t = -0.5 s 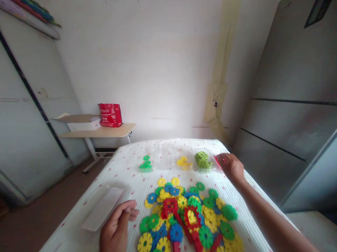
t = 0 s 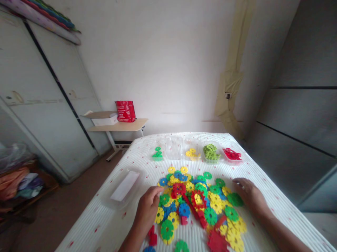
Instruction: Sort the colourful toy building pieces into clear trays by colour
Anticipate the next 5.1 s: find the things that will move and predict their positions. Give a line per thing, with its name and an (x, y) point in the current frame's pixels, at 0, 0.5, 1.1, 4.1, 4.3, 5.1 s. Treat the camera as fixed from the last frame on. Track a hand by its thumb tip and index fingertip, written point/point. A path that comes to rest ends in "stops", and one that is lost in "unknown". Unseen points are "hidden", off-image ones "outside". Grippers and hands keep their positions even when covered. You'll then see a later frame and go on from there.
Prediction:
pile of colourful building pieces: (197, 205) (197, 207) (197, 204) (198, 214) stops
red square frame piece: (198, 200) (198, 200) (198, 202) (198, 210) stops
left hand: (159, 193)/(164, 190) (152, 219)/(153, 201) (181, 208)/(178, 190) unknown
right hand: (236, 184)/(233, 184) (232, 184)/(229, 184) (213, 185)/(205, 181) (215, 184)/(212, 184) (215, 184)/(212, 184) (197, 192)/(195, 188)

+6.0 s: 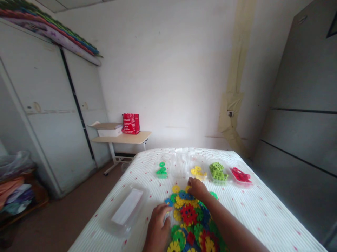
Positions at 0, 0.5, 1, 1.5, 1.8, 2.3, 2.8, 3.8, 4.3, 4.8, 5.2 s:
yellow flower disc: (188, 188) (198, 169) hidden hidden hidden hidden hidden hidden hidden hidden hidden
green flower disc: hidden hidden hidden hidden hidden hidden (178, 183) hidden hidden (169, 177) (166, 171)
left hand: (166, 220)/(172, 210) (165, 218)/(172, 209) (163, 214)/(169, 202) (163, 212)/(168, 199) (172, 199)/(172, 197) (175, 203)/(174, 198) (176, 186)/(177, 184) (188, 187)/(185, 184) unknown
right hand: (193, 191)/(189, 186) (204, 167)/(201, 161) (243, 208)/(241, 209) (244, 210)/(241, 210) (243, 210)/(240, 209) (243, 211)/(240, 210) stops

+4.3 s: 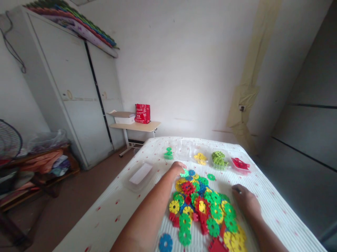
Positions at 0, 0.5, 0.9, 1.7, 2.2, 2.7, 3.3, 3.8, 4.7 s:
yellow flower disc: (179, 168) (179, 168) (179, 168) (179, 168) (179, 168) (179, 168) (179, 169) (199, 157) hidden
yellow flower disc: hidden hidden hidden hidden (196, 174) (188, 166) hidden hidden hidden
right hand: (234, 190)/(232, 191) (234, 190)/(232, 191) (234, 190)/(232, 191) (225, 184)/(223, 185) (195, 176)/(197, 174) (189, 166)/(188, 165) (181, 170)/(179, 167) (202, 151)/(202, 147) (213, 183)/(212, 186)

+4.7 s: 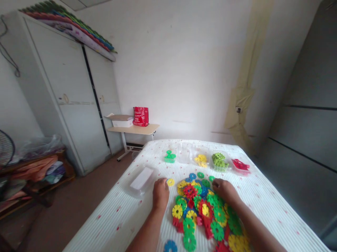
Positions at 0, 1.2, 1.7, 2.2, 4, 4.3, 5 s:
blue flower disc: hidden (174, 181) (177, 182) (187, 157) stops
blue flower disc: (193, 176) (192, 173) (179, 180) (187, 157) stops
red square frame piece: (205, 209) (205, 209) (205, 209) (205, 209) (205, 209) (213, 202) (229, 184)
left hand: (165, 183)/(169, 179) (169, 183)/(173, 178) (172, 184)/(176, 179) (170, 183)/(173, 180) (172, 184)/(175, 183) stops
right hand: (215, 185)/(214, 188) (193, 175)/(189, 174) (182, 183)/(178, 182) (193, 156)/(191, 152) (215, 200)/(210, 196) unknown

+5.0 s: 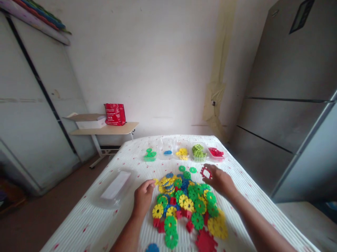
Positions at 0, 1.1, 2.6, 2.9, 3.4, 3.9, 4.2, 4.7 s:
pile of colourful building pieces: (187, 206) (183, 204) (183, 195) stops
red square frame piece: (206, 173) (216, 152) hidden hidden hidden hidden hidden hidden
small red building piece: hidden hidden hidden hidden hidden hidden (177, 199) (215, 158)
left hand: (152, 184)/(155, 183) (165, 199)/(166, 184) (158, 196)/(160, 194) (155, 193)/(157, 193) stops
right hand: (205, 177)/(203, 166) outside/(197, 227) (203, 190)/(204, 193) (197, 198)/(196, 200) (198, 190)/(197, 192) (181, 195)/(176, 191) (179, 195)/(178, 197) (215, 161)/(212, 160)

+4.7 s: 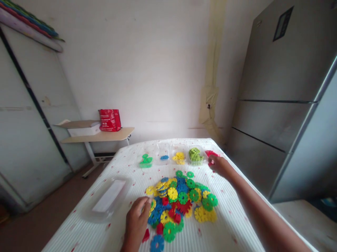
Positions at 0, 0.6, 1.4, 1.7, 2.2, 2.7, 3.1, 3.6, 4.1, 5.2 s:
yellow flower disc: hidden hidden hidden hidden (163, 181) (171, 167) (177, 157) (179, 158) hidden hidden
left hand: (150, 200)/(152, 201) (150, 200)/(152, 201) (149, 195)/(152, 193) (163, 182)/(160, 180) (159, 183)/(160, 188) unknown
right hand: (212, 165)/(209, 164) (216, 158)/(214, 159) (213, 178)/(210, 179) (213, 179)/(210, 179) (213, 179)/(210, 179) (213, 179)/(210, 179) (213, 179)/(210, 179) (211, 178)/(208, 178) (193, 186)/(191, 179) (193, 175)/(191, 172)

